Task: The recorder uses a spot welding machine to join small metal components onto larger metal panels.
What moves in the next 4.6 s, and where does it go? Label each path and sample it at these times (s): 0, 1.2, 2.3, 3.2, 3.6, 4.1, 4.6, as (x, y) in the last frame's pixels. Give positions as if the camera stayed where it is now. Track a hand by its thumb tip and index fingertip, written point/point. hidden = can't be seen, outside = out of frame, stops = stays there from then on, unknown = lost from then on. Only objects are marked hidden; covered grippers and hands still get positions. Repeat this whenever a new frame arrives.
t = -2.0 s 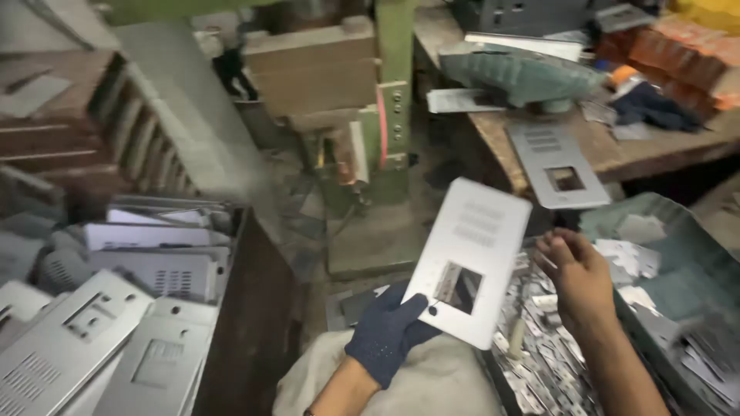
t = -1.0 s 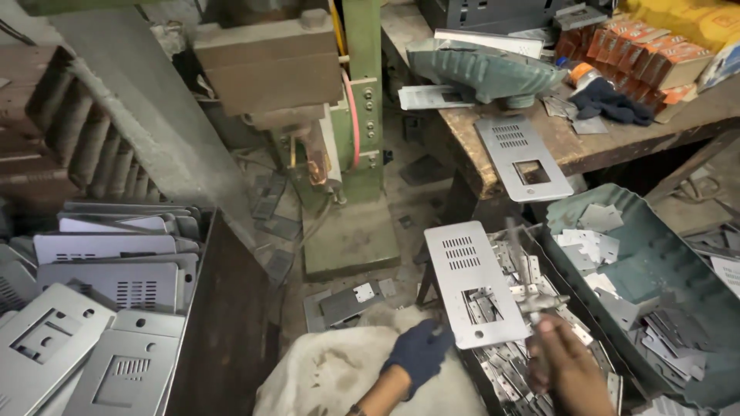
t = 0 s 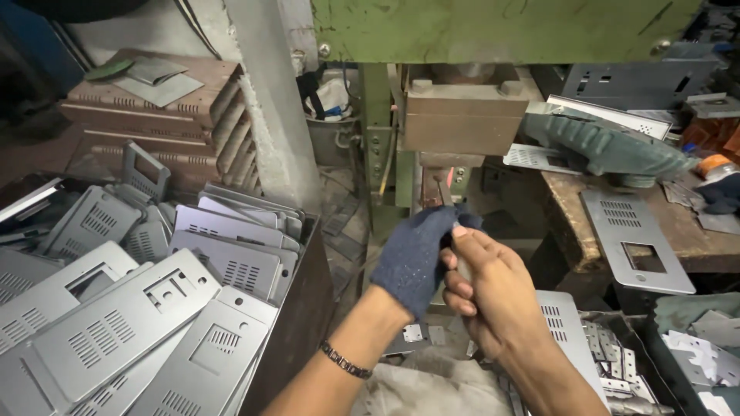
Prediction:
flat hand file: (452, 220) (443, 229) (450, 194) (444, 238) (438, 231) (438, 190) (444, 234)
left hand: (445, 212)/(454, 227) (448, 233)/(464, 257) (462, 197)/(472, 212) (452, 238)/(472, 261) (441, 238)/(460, 255) (458, 229)/(459, 238) (446, 220)/(461, 252)
right hand: (459, 232)/(454, 246) (456, 248)/(458, 292) (459, 208)/(453, 245) (459, 271)/(455, 304) (444, 269)/(436, 298) (445, 214)/(444, 241) (457, 277)/(448, 305)

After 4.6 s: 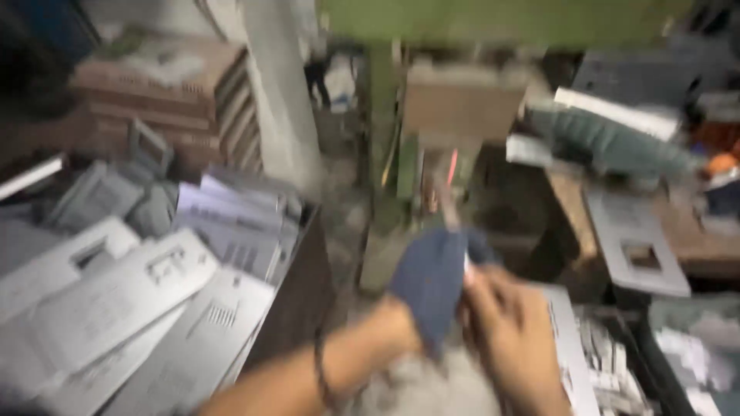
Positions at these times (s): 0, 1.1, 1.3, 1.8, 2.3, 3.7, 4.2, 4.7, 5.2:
flat hand file: (456, 229) (443, 250) (443, 244) (469, 240) (448, 247) (455, 222) (461, 217) (452, 241) (457, 248)
left hand: (458, 216)/(471, 249) (424, 310)/(426, 312) (412, 305)/(417, 303) (412, 290)/(407, 280) (408, 274)/(415, 278) (457, 233)/(461, 255) (470, 216)/(483, 235) (465, 243)/(475, 259) (464, 225)/(474, 245)
right hand: (466, 272)/(455, 299) (434, 276)/(432, 283) (432, 273)/(428, 274) (449, 271)/(438, 273) (436, 283)/(431, 290) (470, 252)/(468, 286) (484, 228)/(485, 258) (470, 239)/(467, 264) (476, 240)/(488, 274)

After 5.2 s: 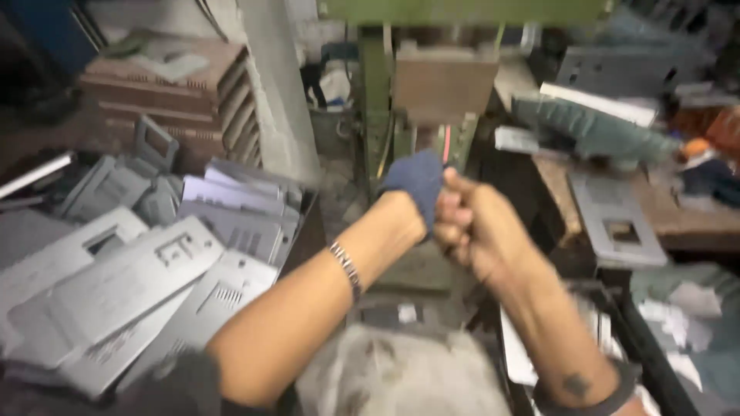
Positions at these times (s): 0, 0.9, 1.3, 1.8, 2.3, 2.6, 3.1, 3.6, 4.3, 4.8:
flat hand file: (437, 179) (470, 173) (475, 148) (468, 160) (457, 139) (452, 159) (440, 163) (440, 159) (426, 155) (433, 153)
left hand: (444, 160)/(454, 178) (390, 148)/(388, 152) (404, 126)/(407, 123) (392, 119)/(394, 118) (401, 123)/(398, 123) (398, 110)/(394, 113) (385, 99)/(380, 101) (455, 174)/(444, 163) (449, 168)/(458, 164) (454, 149)/(458, 163)
right hand: (454, 169)/(464, 197) (483, 202)/(485, 186) (505, 168)/(506, 152) (499, 180)/(503, 164) (476, 154)/(482, 143) (469, 161)/(475, 150) (448, 166)/(453, 164) (448, 178)/(446, 171) (452, 185)/(458, 169) (448, 187)/(460, 166)

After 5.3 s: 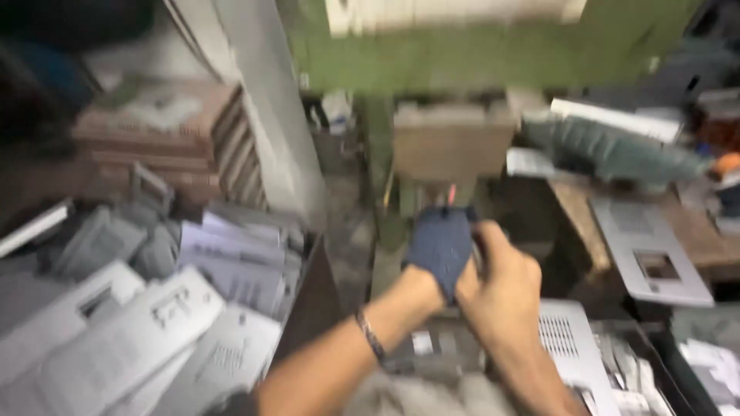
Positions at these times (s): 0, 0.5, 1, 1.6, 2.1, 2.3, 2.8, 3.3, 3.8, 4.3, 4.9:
flat hand file: (462, 237) (462, 249) (462, 229) (454, 215) (484, 234) (488, 236) (487, 254) (460, 234) (460, 266) (442, 227) outside
left hand: (478, 264)/(467, 259) (465, 239)/(480, 250) (496, 265)/(495, 235) (417, 173)/(433, 178) (401, 166)/(417, 161) (415, 170)/(432, 166) (433, 197)/(425, 198) (416, 172)/(427, 184) (413, 164)/(418, 175) (405, 167)/(414, 160) (411, 361)/(417, 366)
right hand: (458, 261)/(469, 236) (475, 263)/(480, 239) (490, 251)/(500, 240) (470, 227)/(480, 225) (517, 257)/(513, 251) (529, 274)/(520, 266) (519, 284)/(512, 272) (480, 264)/(475, 252) (476, 269)/(474, 249) (456, 257)/(457, 248) outside

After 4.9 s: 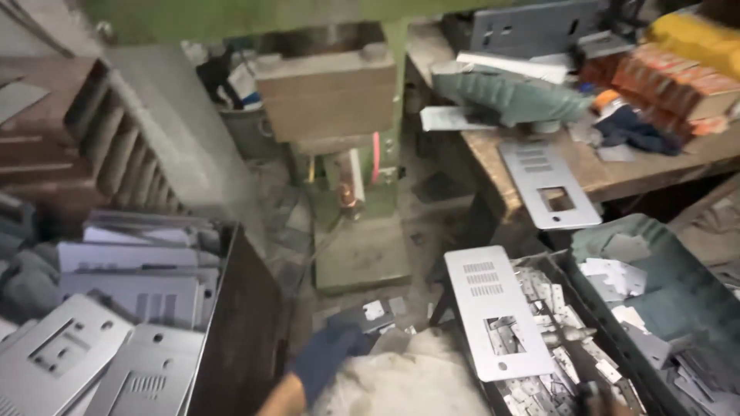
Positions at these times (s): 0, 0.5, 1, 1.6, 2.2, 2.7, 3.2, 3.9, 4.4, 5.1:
vented metal panel with square cutout: (495, 312) (518, 309) (488, 336) (470, 320) (424, 305) (409, 318) (402, 311) (418, 295) (391, 208) (388, 193)
flat hand file: (567, 364) (575, 378) (575, 378) (575, 378) (575, 378) (575, 378) (575, 378) hidden hidden hidden
small hinged metal plate: hidden hidden (710, 365) (672, 331) (436, 348) (418, 360) (410, 352) (422, 334) (394, 221) (377, 198)
left hand: (352, 328)/(360, 331) (510, 357)/(495, 353) (469, 383)/(467, 365) (444, 388)/(442, 356) (411, 384)/(411, 353) (393, 395)/(397, 357) (387, 385)/(391, 354) (395, 363)/(404, 334) (371, 254)/(371, 240) (352, 217)/(356, 209)
right hand: (581, 382)/(596, 362) (587, 374)/(595, 364) (688, 352)/(711, 346) (687, 334)/(704, 336) (450, 353)/(456, 316) (438, 325)/(445, 306) (430, 320)/(436, 304) (449, 302)/(453, 289) (416, 193)/(423, 190) (398, 163)/(394, 160)

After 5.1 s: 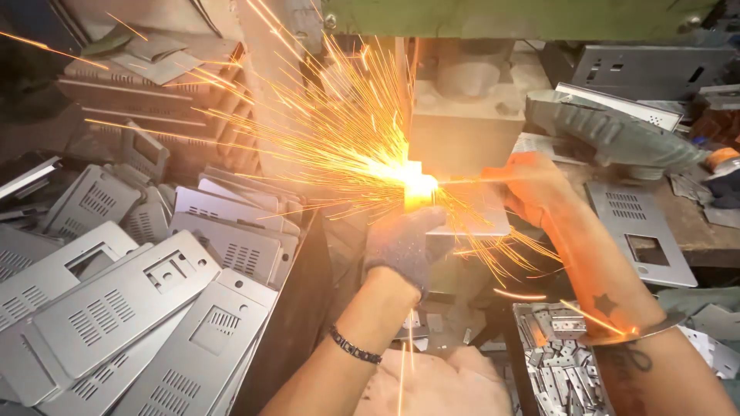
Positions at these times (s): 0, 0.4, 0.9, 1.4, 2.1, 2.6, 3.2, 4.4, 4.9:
vented metal panel with square cutout: (468, 196) (453, 186) (449, 176) (448, 184) (452, 176) (457, 175) (460, 184) (451, 182) (451, 182)
small hinged metal plate: (458, 199) (457, 192) (454, 183) (452, 190) (454, 183) (460, 188) (460, 194) stops
left hand: (435, 210)/(439, 204) (429, 223)/(428, 212) (425, 211)/(424, 207) (421, 208)/(423, 201) (414, 217)/(412, 196) (423, 221)/(424, 205) (421, 223)/(425, 215) unknown
right hand: (483, 170)/(478, 167) (481, 173)/(477, 171) (477, 161)/(477, 163) (484, 168)/(483, 166) (483, 162)/(485, 156) (483, 167)/(481, 169) (488, 174)/(478, 165) (470, 337)/(470, 345) (433, 387)/(447, 385)

